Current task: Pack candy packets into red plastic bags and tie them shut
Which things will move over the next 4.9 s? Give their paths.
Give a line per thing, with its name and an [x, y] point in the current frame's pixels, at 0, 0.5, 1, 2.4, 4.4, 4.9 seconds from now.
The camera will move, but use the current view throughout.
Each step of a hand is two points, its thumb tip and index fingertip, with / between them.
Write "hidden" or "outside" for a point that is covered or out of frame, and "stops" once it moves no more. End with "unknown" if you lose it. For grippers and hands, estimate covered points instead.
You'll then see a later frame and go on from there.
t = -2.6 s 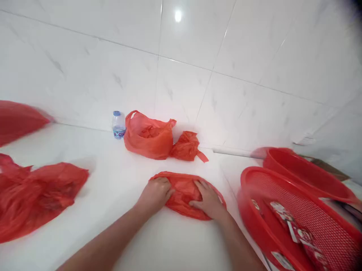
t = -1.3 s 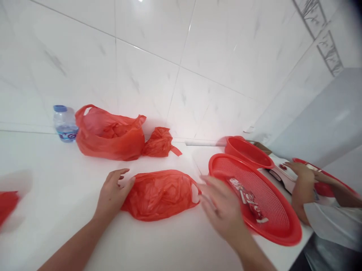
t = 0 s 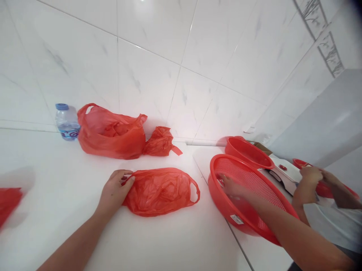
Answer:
red plastic bag: [160, 192] [161, 193] [158, 199] [161, 195] [160, 196] [156, 198]
bunch of red and white candy packets: hidden hidden [192, 179] [160, 192] stops
left hand: [133, 176]/[132, 173] [138, 180]/[134, 174] [132, 178]/[133, 183] stops

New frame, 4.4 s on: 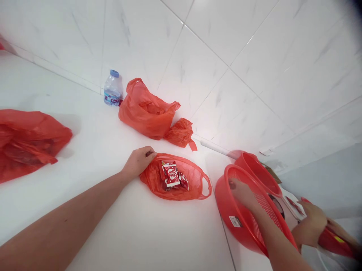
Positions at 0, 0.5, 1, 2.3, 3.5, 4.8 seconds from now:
red plastic bag: [174, 179] [171, 180] [171, 176] [176, 179] [181, 176] [174, 179]
few dark red candy packets: hidden [193, 178] [187, 169] stops
left hand: [157, 154]/[154, 158] [155, 151]/[153, 157] [155, 149]/[153, 155] [164, 163]/[170, 155] [176, 182]/[186, 173] [164, 170]/[171, 166]

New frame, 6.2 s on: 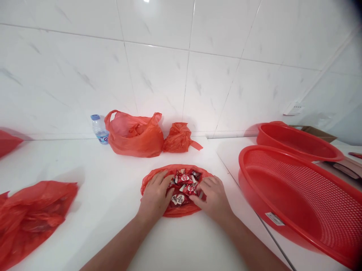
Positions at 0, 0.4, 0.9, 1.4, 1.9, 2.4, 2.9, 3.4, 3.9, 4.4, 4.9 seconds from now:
red plastic bag: [178, 192] [178, 192] [180, 190] [179, 190] [179, 190] [177, 191] [167, 186] [171, 180] [174, 182] [173, 180] [171, 189]
bunch of red and white candy packets: [183, 187] [182, 187] [183, 189] [177, 187] [177, 187] [177, 180] hidden hidden hidden hidden hidden
left hand: [170, 186]/[174, 177] [166, 185]/[172, 177] [169, 187]/[175, 181] [180, 214]/[184, 206] [147, 191]/[138, 176] [131, 159]/[130, 159] [100, 151]/[97, 139] [143, 170]/[141, 160] [158, 163]/[160, 162] [161, 164]/[159, 160] [160, 157]/[163, 157]
right hand: [193, 192]/[198, 193] [198, 190]/[198, 194] [212, 181]/[215, 169] [211, 183]/[218, 191] [215, 180]/[212, 180] [219, 154]/[218, 159] [228, 147]/[222, 142] [196, 169]/[192, 157] [192, 156]/[186, 157] [187, 150]/[190, 162] [171, 162]/[164, 157]

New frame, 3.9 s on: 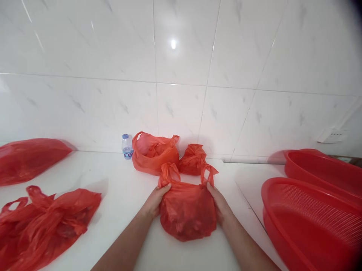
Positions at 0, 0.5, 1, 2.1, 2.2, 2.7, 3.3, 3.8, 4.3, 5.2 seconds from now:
red plastic bag: [188, 209] [186, 203] [184, 208] [188, 207] [188, 207] [188, 206] [188, 203] [191, 199] [174, 224] [69, 215]
left hand: [173, 185]/[175, 184] [176, 186]/[175, 181] [176, 179]/[178, 178] [177, 182]/[176, 184] [177, 183]/[176, 184] [184, 190]/[182, 190] [173, 186]/[170, 187] [175, 192]/[171, 194] [161, 229]/[161, 230] [138, 227]/[145, 209]
right hand: [208, 182]/[201, 182] [203, 175]/[206, 188] [186, 186]/[180, 179] [199, 178]/[192, 185] [192, 184]/[191, 190] [193, 189]/[190, 185] [205, 178]/[203, 178] [214, 179]/[212, 177] [214, 182]/[212, 181] [194, 181]/[197, 168]

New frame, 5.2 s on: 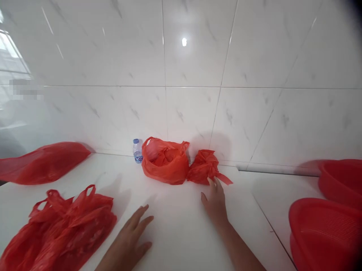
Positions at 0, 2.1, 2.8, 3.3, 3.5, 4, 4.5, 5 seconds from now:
red plastic bag: hidden [165, 160] [178, 210] [184, 218] [185, 210] [183, 211] [193, 208] [195, 205]
left hand: [146, 238]/[153, 219] [168, 158]/[167, 158] [171, 224]/[169, 197] [179, 214]/[181, 212] [165, 201]/[164, 203] [166, 209]/[160, 208] [178, 222]/[179, 205] [158, 209]/[163, 208]
right hand: [205, 191]/[208, 178] [178, 196]/[175, 179] [192, 209]/[186, 215] [198, 219]/[198, 219] [214, 209]/[213, 206] [209, 212]/[207, 204] [218, 210]/[212, 207] [239, 214]/[231, 213]

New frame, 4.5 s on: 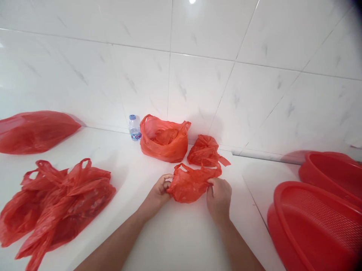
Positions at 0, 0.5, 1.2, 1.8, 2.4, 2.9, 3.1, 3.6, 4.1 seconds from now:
red plastic bag: [190, 184] [191, 182] [192, 196] [201, 196] [203, 199] [206, 196] [204, 197] [197, 194] [201, 193]
left hand: [176, 195]/[177, 182] [156, 184]/[161, 184] [171, 196]/[179, 203] [165, 190]/[173, 185] [173, 209]/[178, 207] [177, 204]/[182, 205] [179, 205]/[184, 204] [176, 201]/[174, 209] [190, 214]/[191, 215]
right hand: [212, 187]/[207, 185] [230, 191]/[223, 190] [196, 208]/[188, 201] [218, 190]/[222, 187] [226, 188]/[228, 195] [238, 186]/[235, 187] [231, 185]/[230, 188] [208, 196]/[213, 181] [220, 186]/[218, 186]

